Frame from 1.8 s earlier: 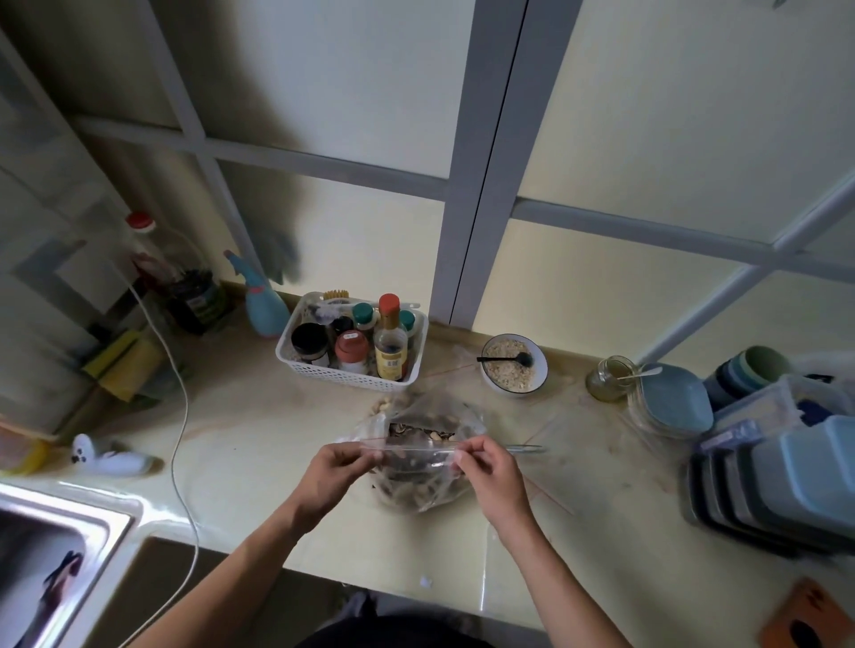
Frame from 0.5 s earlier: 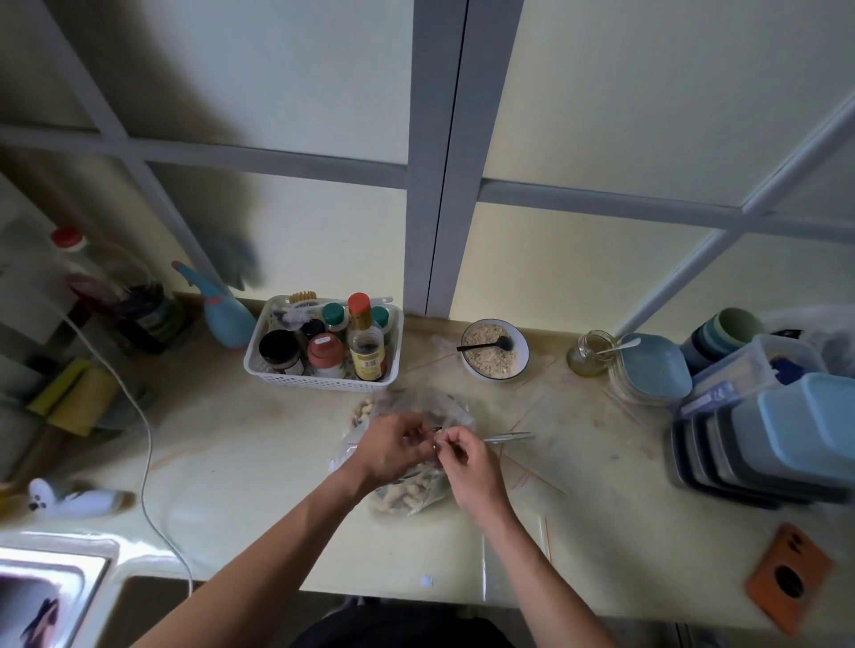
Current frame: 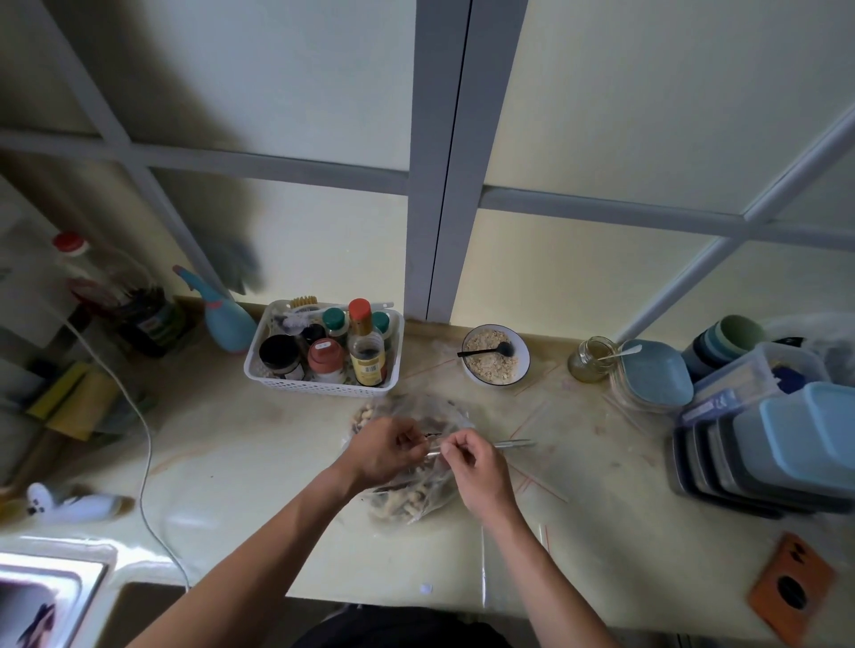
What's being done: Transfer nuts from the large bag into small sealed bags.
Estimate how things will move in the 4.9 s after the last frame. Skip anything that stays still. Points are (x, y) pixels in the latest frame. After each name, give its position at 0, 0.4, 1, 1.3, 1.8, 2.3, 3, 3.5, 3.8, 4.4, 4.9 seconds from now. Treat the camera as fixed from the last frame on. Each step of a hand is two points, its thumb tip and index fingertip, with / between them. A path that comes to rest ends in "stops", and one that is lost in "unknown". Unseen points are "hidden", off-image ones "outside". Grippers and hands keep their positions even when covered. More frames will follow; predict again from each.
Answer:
small clear zip bag: (403, 492) (406, 489) (331, 422) (312, 394) (294, 407) (297, 412) (291, 402) (299, 402) stops
small clear zip bag: (529, 500) (529, 500) (529, 500) (529, 500) (529, 500) (529, 500) (527, 498) (528, 482) (510, 514) (490, 520) (478, 515)
left hand: (425, 448)/(419, 452) (420, 451)/(413, 453) (330, 384)/(321, 391) (281, 332)/(269, 351) (287, 372)/(282, 377) (296, 370)/(284, 381) (373, 401)/(371, 378) (451, 509)/(469, 493) (508, 487)/(509, 508) (493, 497)/(490, 509) (473, 505)/(468, 517)
right hand: (445, 446)/(443, 453) (431, 451)/(432, 448) (434, 447)/(430, 449) (430, 466)/(423, 474) (428, 471)/(420, 475) (434, 463)/(426, 467) (554, 489)/(553, 479) (548, 487)/(553, 482) (528, 490)/(532, 508) (494, 496)/(502, 497) (472, 488)/(470, 499)

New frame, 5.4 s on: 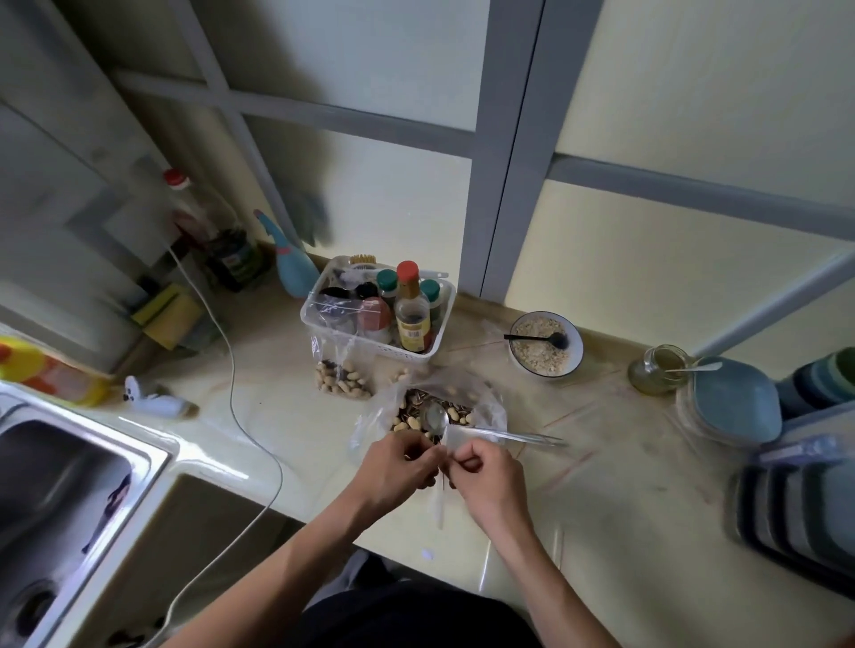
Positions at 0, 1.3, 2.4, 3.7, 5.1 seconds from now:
small clear zip bag: (445, 478) (424, 456) (418, 487) (422, 452) (405, 469)
left hand: (442, 447)/(436, 465) (421, 452)/(420, 469) (406, 469)/(385, 474) (417, 518)/(421, 405) (438, 490)/(440, 420)
right hand: (441, 458)/(452, 473) (433, 467)/(437, 476) (427, 496)/(432, 484) (441, 477)/(431, 464) (398, 468)/(414, 472)

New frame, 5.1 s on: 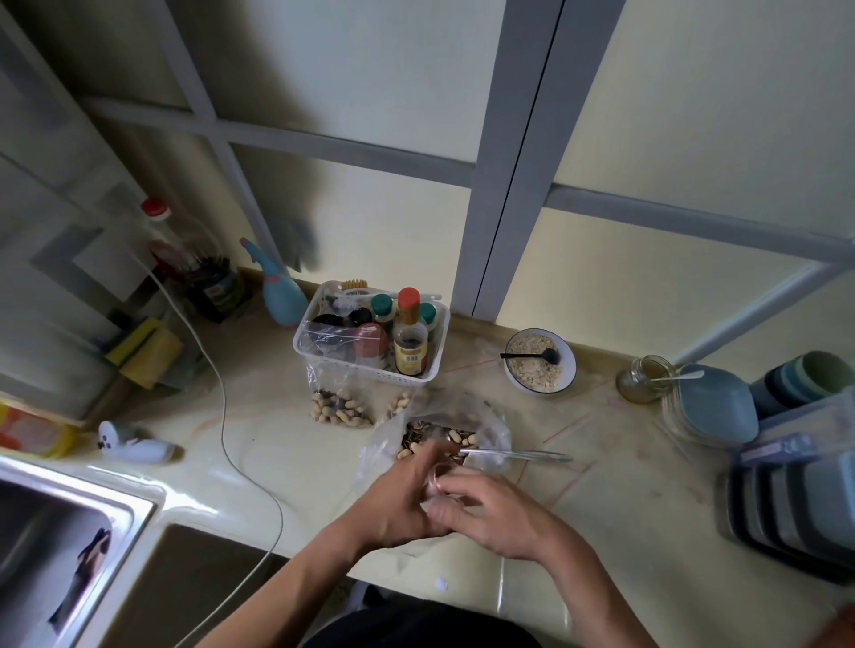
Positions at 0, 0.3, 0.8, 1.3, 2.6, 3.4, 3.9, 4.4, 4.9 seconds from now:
small clear zip bag: (433, 505) (432, 513) (437, 485) (434, 484) (423, 480) (419, 489) (427, 509) (419, 512) (412, 509)
metal spoon: (500, 453) (500, 453) (500, 453) (485, 450) (557, 417) (490, 415) (482, 436) (472, 447) (499, 434)
large plastic bag of nuts: (438, 440) (438, 440) (438, 440) (438, 440) (464, 440) (449, 432) (453, 443) (444, 450) (444, 452)
left hand: (463, 521)/(457, 449) (469, 550)/(457, 460) (454, 478)/(444, 441) (461, 479)/(444, 442) (448, 433)/(437, 410) (435, 440)/(416, 409) (448, 451)/(429, 410) (430, 478)/(413, 452) (426, 477)/(420, 455)
right hand: (426, 504)/(438, 505) (432, 499)/(434, 490) (551, 442)/(559, 428) (535, 460)/(553, 457) (578, 395)/(571, 425) (493, 437)/(489, 428) (495, 422)/(488, 431) (487, 443)/(477, 443) (525, 428)/(508, 431)

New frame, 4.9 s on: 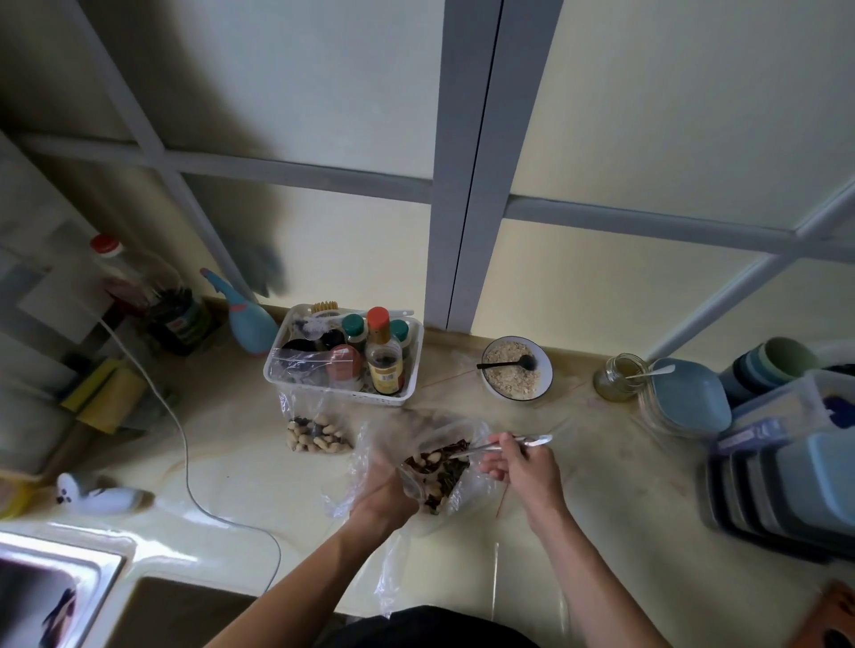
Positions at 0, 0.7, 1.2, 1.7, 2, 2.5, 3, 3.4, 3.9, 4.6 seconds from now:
small clear zip bag: (398, 534) (416, 522) (411, 491) (412, 490) (405, 489) (398, 484) (399, 462) (398, 469) (402, 482) (399, 524)
metal spoon: (478, 449) (470, 455) (462, 464) (476, 451) (502, 464) (469, 450) (429, 449) (452, 444) (457, 449) (486, 453)
left hand: (410, 499)/(402, 476) (429, 487)/(428, 464) (437, 473)/(444, 454) (434, 465)/(437, 449) (421, 469)/(421, 440) (405, 467)/(391, 438) (413, 454)/(384, 412) (410, 457)/(389, 411) (412, 477)/(388, 431) (409, 489)/(397, 474)
right hand: (504, 440)/(488, 445) (476, 447)/(460, 452) (473, 473)/(459, 468) (514, 461)/(495, 453) (530, 454)/(517, 468) (473, 438)/(475, 445) (422, 445)/(424, 443) (446, 438)/(435, 441) (468, 445)/(454, 446) (514, 444)/(496, 449)

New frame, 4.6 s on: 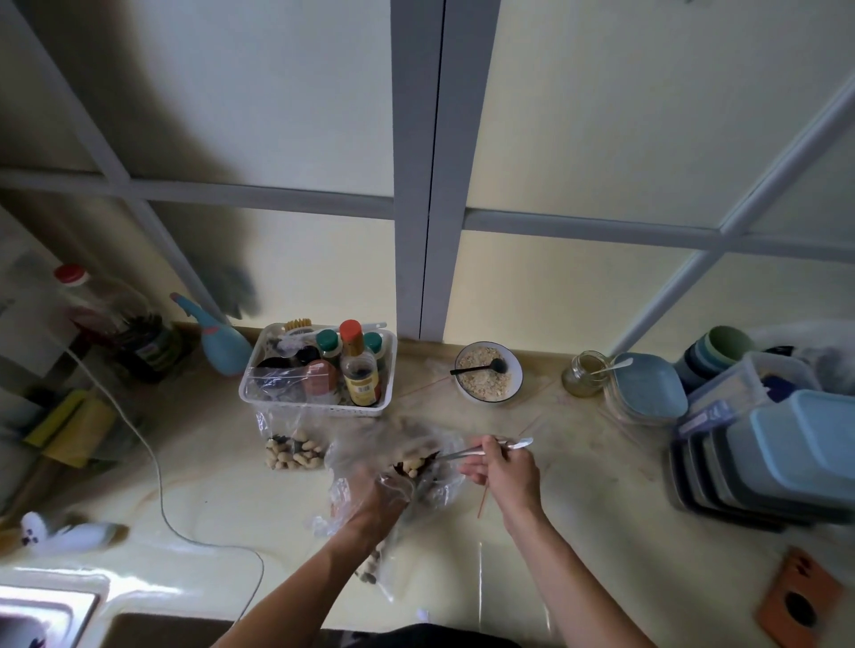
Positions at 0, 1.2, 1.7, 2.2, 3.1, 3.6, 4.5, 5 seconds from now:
small clear zip bag: (381, 528) (382, 522) (383, 518) (380, 515) (377, 482) (382, 493) (383, 510) (386, 511)
metal spoon: (462, 453) (433, 489) (445, 464) (439, 460) (405, 442) (435, 455) (462, 453) (439, 465)
left hand: (388, 492)/(377, 480) (396, 469)/(403, 463) (401, 482)/(381, 461) (373, 465)/(360, 459) (381, 446)/(366, 420) (383, 472)/(371, 445) (384, 469)/(393, 467) (406, 488)/(390, 453)
right hand: (488, 442)/(472, 449) (430, 491)/(414, 484) (457, 477)/(446, 463) (450, 448)/(445, 460) (398, 443)/(396, 449) (432, 449)/(423, 448) (491, 445)/(473, 450) (451, 452)/(435, 461)

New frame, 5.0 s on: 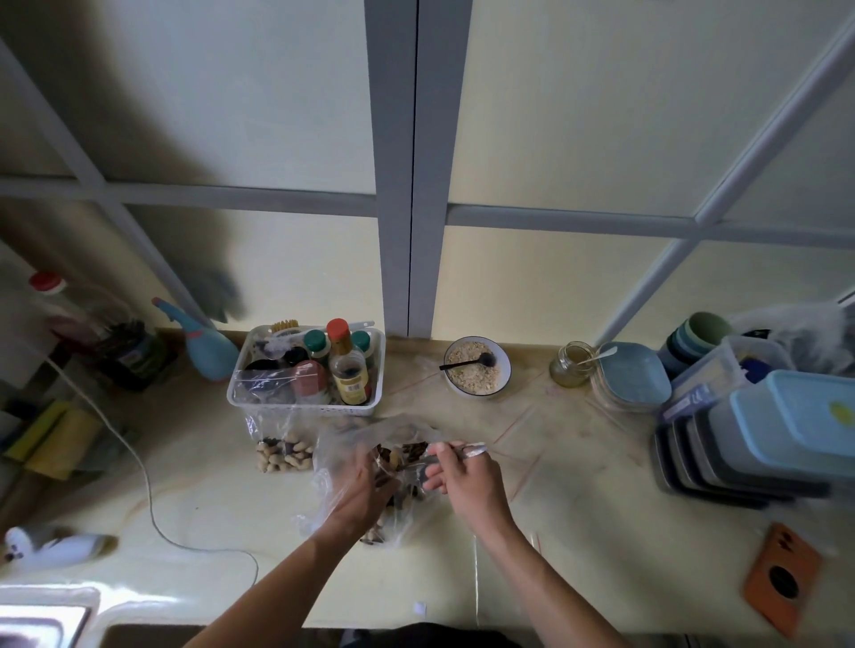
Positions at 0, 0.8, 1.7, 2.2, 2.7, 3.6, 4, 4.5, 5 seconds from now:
small clear zip bag: (379, 508) (375, 512) (374, 518) (364, 521) (363, 518) (372, 513) (369, 519) (367, 512) (364, 489)
metal spoon: (430, 458) (418, 467) (421, 440) (369, 452) (385, 441) (422, 453) (393, 494) (412, 482) (444, 467)
large plastic bag of nuts: (387, 473) (383, 474) (383, 478) (366, 478) (362, 478) (382, 477) (382, 473) (382, 472) (387, 469)
left hand: (399, 484)/(381, 450) (381, 466)/(372, 440) (371, 470)/(357, 454) (356, 490)/(346, 484) (349, 496)/(342, 464) (372, 484)/(360, 444) (372, 487)/(360, 455) (369, 467)/(370, 446) (368, 471)/(363, 460)
right hand: (442, 445)/(427, 455) (424, 478)/(406, 472) (422, 433)/(419, 441) (364, 451)/(366, 451) (388, 435)/(376, 440) (450, 440)/(437, 445) (398, 506)/(377, 495) (424, 498)/(404, 492) (454, 480)/(440, 473)

